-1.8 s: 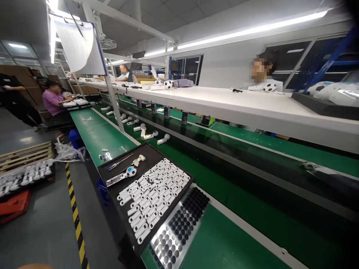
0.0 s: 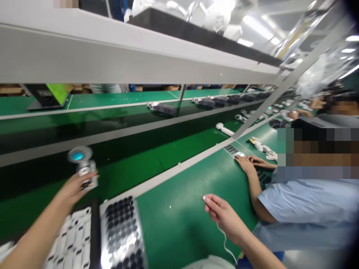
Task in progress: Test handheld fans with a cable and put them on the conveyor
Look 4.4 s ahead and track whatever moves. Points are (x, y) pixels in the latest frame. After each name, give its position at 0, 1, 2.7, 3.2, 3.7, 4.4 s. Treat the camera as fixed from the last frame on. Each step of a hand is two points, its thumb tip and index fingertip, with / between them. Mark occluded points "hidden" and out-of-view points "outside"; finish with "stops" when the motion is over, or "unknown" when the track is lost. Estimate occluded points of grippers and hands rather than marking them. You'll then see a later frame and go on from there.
white test cable: (220, 228) (260, 249) hidden hidden hidden (266, 235)
white handheld fan: (83, 166) (229, 222) (272, 160) stops
white handheld fan: outside outside outside (0, 204) (96, 177) (204, 198)
left hand: (103, 169)/(105, 167) (240, 222)/(234, 225) (173, 169)/(166, 167) (18, 212)/outside (104, 188)/(97, 186) (245, 218)/(233, 202)
right hand: (205, 198)/(205, 206) (263, 250)/(264, 258) unknown

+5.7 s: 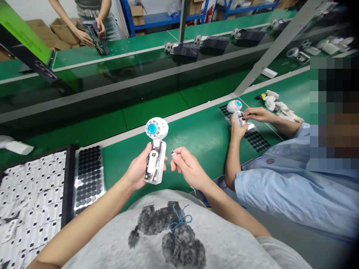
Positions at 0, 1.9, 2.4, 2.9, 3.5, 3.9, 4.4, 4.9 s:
white test cable: (174, 155) hidden hidden (166, 145) (160, 148) (160, 155) (159, 158) (159, 159)
white handheld fan: (155, 149) (166, 112) (228, 106) stops
white handheld fan: (14, 146) (14, 146) (14, 146) (60, 119) (147, 140) (146, 141) (145, 143) (145, 140)
left hand: (150, 145)/(165, 155) (172, 114)/(174, 118) (90, 111)/(82, 113) (73, 121)/(76, 120) (155, 141)/(160, 142) (159, 144)/(158, 147) (158, 147)/(157, 149) (156, 150)/(157, 150)

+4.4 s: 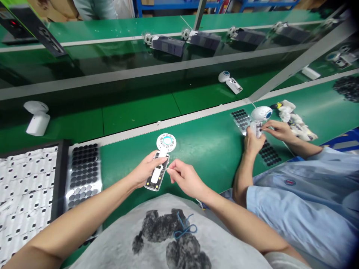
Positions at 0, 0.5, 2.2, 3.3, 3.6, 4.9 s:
white test cable: (168, 170) (170, 173) (179, 147) (170, 173) (171, 171) (177, 143)
white handheld fan: (160, 161) (163, 161) (197, 95) stops
white handheld fan: (37, 118) (37, 118) (79, 105) (164, 172) (165, 170) (207, 77)
white handheld fan: (23, 112) (23, 112) (23, 112) (23, 112) (23, 112) (57, 96)
left hand: (168, 157)/(165, 158) (167, 162)/(166, 160) (93, 101)/(95, 104) (171, 160)/(170, 152) (172, 161)/(170, 153) (84, 100)/(87, 104)
right hand: (168, 169)/(170, 173) (170, 175)/(173, 180) (187, 144)/(183, 143) (171, 173)/(171, 181) (169, 173)/(170, 181) (176, 142)/(177, 147)

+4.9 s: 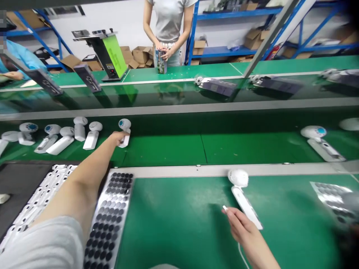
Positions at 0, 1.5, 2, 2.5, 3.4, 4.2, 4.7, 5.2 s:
white test cable: (225, 209) (244, 246) (239, 218) (238, 216) outside (243, 240) (243, 212) (236, 210)
white handheld fan: (124, 132) (203, 196) (302, 218) stops
white handheld fan: (93, 135) (93, 135) (93, 135) (136, 133) outside (229, 203) (270, 205) (270, 205)
white handheld fan: (80, 128) (80, 128) (80, 128) (80, 128) (80, 128) (80, 128) (129, 157) (167, 179)
left hand: (137, 130)/(138, 133) (208, 187)/(208, 185) (166, 133)/(161, 127) (138, 129)/(142, 131) (233, 248)/(224, 233) (235, 191)/(234, 195) unknown
right hand: (226, 210)/(223, 214) (265, 241)/(258, 239) (258, 182)/(255, 187) (239, 216)/(233, 218) outside (250, 244)/(241, 243) (244, 212)/(239, 216) (239, 211)/(234, 217)

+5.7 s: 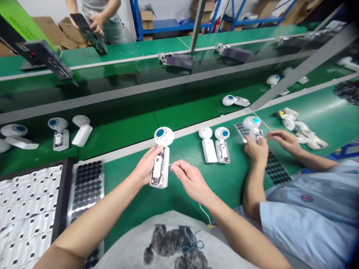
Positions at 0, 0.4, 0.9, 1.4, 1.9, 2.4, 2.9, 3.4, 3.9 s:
white test cable: (171, 166) (178, 179) (189, 179) (196, 168) (189, 170) (191, 176) (189, 180) stops
white handheld fan: (161, 157) (170, 170) (152, 160) (175, 154) (178, 163) (178, 167) (179, 172) stops
left hand: (164, 146)/(164, 151) (178, 165)/(173, 164) (163, 155)/(159, 156) (181, 148)/(179, 149) (186, 157)/(184, 156) (188, 162)/(186, 159) (190, 166)/(184, 166) stops
right hand: (174, 165)/(172, 173) (178, 181)/(179, 191) (190, 181)/(189, 189) (197, 168)/(194, 174) (191, 172)/(188, 179) (192, 180)/(189, 187) (189, 181)/(186, 189) (191, 179)/(191, 191) (192, 179)/(194, 193)

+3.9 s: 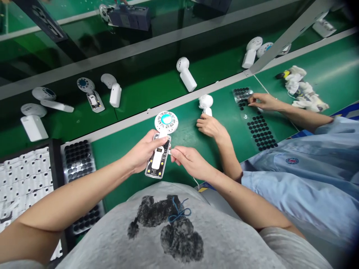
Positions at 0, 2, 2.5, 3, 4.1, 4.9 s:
white test cable: (171, 152) hidden (184, 136) (191, 117) (181, 141) (185, 125)
white handheld fan: (113, 90) (113, 90) (113, 90) hidden (169, 133) (197, 124)

